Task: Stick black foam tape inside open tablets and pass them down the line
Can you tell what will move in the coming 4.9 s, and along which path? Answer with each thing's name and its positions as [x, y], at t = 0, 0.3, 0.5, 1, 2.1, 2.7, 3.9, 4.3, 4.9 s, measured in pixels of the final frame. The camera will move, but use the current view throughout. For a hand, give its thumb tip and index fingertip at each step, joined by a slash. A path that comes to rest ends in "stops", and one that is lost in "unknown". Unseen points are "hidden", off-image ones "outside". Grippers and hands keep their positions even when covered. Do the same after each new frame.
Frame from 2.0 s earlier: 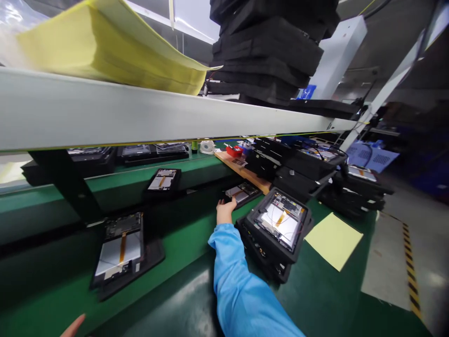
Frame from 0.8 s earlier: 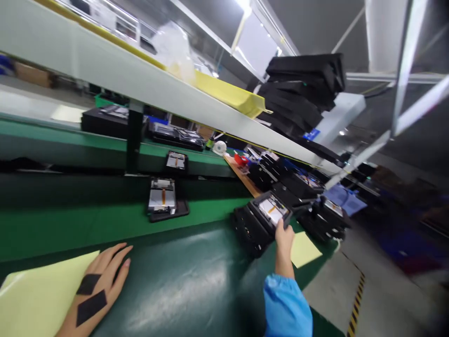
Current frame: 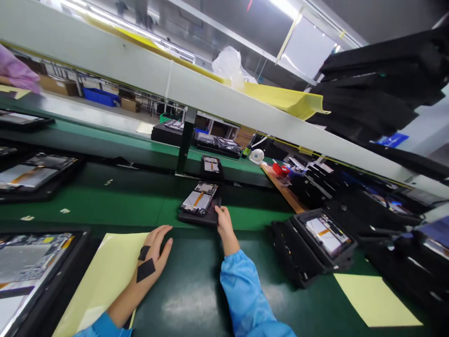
open tablet in black foam tray: [200, 200] [199, 240] [195, 251] [202, 248] [198, 247] stops
small black foam tape strip: hidden hidden hidden hidden hidden hidden [204, 290] [203, 289] [222, 236]
left hand: [168, 239]/[170, 228] [171, 249]/[174, 235] [172, 264]/[172, 244] [176, 281]/[181, 248] [190, 284]/[202, 278] [190, 284]/[202, 278] unknown
right hand: [213, 205]/[213, 206] [220, 242]/[217, 248] [218, 260]/[219, 250] [211, 268]/[210, 268] [217, 273]/[209, 273] [212, 282]/[202, 286] [196, 285]/[193, 289] [196, 287]/[190, 288] [228, 246]/[224, 240]

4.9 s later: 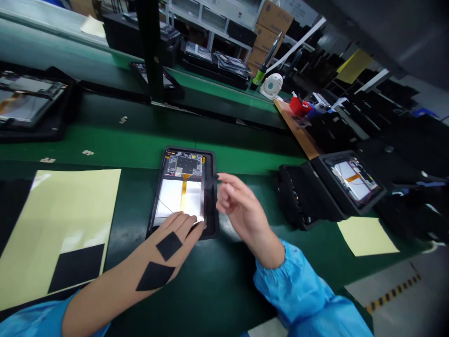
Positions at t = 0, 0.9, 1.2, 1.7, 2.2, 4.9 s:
small black foam tape strip: [213, 178] [200, 218] [200, 218] [202, 218] [194, 220] hidden
left hand: [181, 243]/[198, 231] [180, 238]/[195, 225] [190, 231]/[201, 225] [189, 230]/[201, 224] [185, 225]/[193, 225] [194, 202]/[200, 210]
right hand: [221, 191]/[216, 183] [214, 234]/[202, 219] [211, 232]/[201, 218] [207, 236]/[202, 217] [198, 240]/[196, 220] [177, 195]/[180, 199]

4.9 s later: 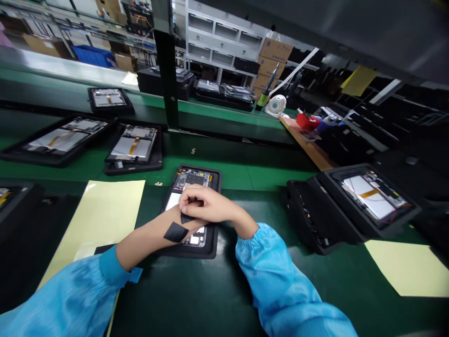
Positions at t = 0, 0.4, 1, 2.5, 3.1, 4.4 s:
open tablet in black foam tray: [191, 208] [191, 208] [189, 209] hidden [202, 230] [202, 230]
small black foam tape strip: [187, 214] [212, 176] [220, 197] [231, 208] [217, 218] [218, 219]
left hand: [199, 218]/[205, 226] [194, 224]/[209, 220] [186, 220]/[207, 225] unknown
right hand: [182, 209]/[184, 213] [211, 180]/[210, 173] [211, 223]/[219, 190] [231, 220]/[232, 208] [223, 219]/[218, 219] [226, 217]/[218, 219]

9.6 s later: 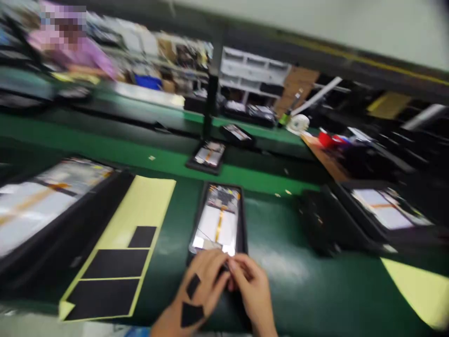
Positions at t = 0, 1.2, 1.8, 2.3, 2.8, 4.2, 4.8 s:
small black foam tape strip: hidden hidden hidden hidden hidden [210, 271] [225, 253]
left hand: [223, 275]/[226, 258] [208, 262]/[219, 247] [204, 260]/[216, 239] [213, 257]/[221, 249] [212, 255]/[223, 249] [216, 268]/[226, 265] [218, 263]/[223, 250]
right hand: [230, 265]/[227, 267] [232, 256]/[229, 256] [226, 258]/[227, 241] [226, 258]/[236, 234] [225, 255]/[223, 245] [220, 269]/[219, 275] [233, 255]/[234, 259]

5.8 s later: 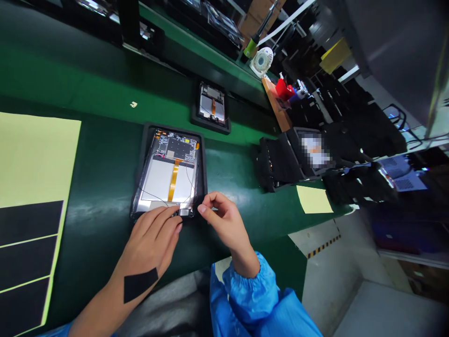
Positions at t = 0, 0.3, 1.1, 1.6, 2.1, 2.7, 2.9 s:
small black foam tape strip: [196, 209] [190, 210] [185, 207] stops
right hand: [194, 209]/[202, 209] [194, 208]/[199, 209] [189, 209]/[191, 211] [192, 199]/[192, 210] [195, 208]/[188, 205] [188, 227]/[189, 209] [188, 227]/[188, 206]

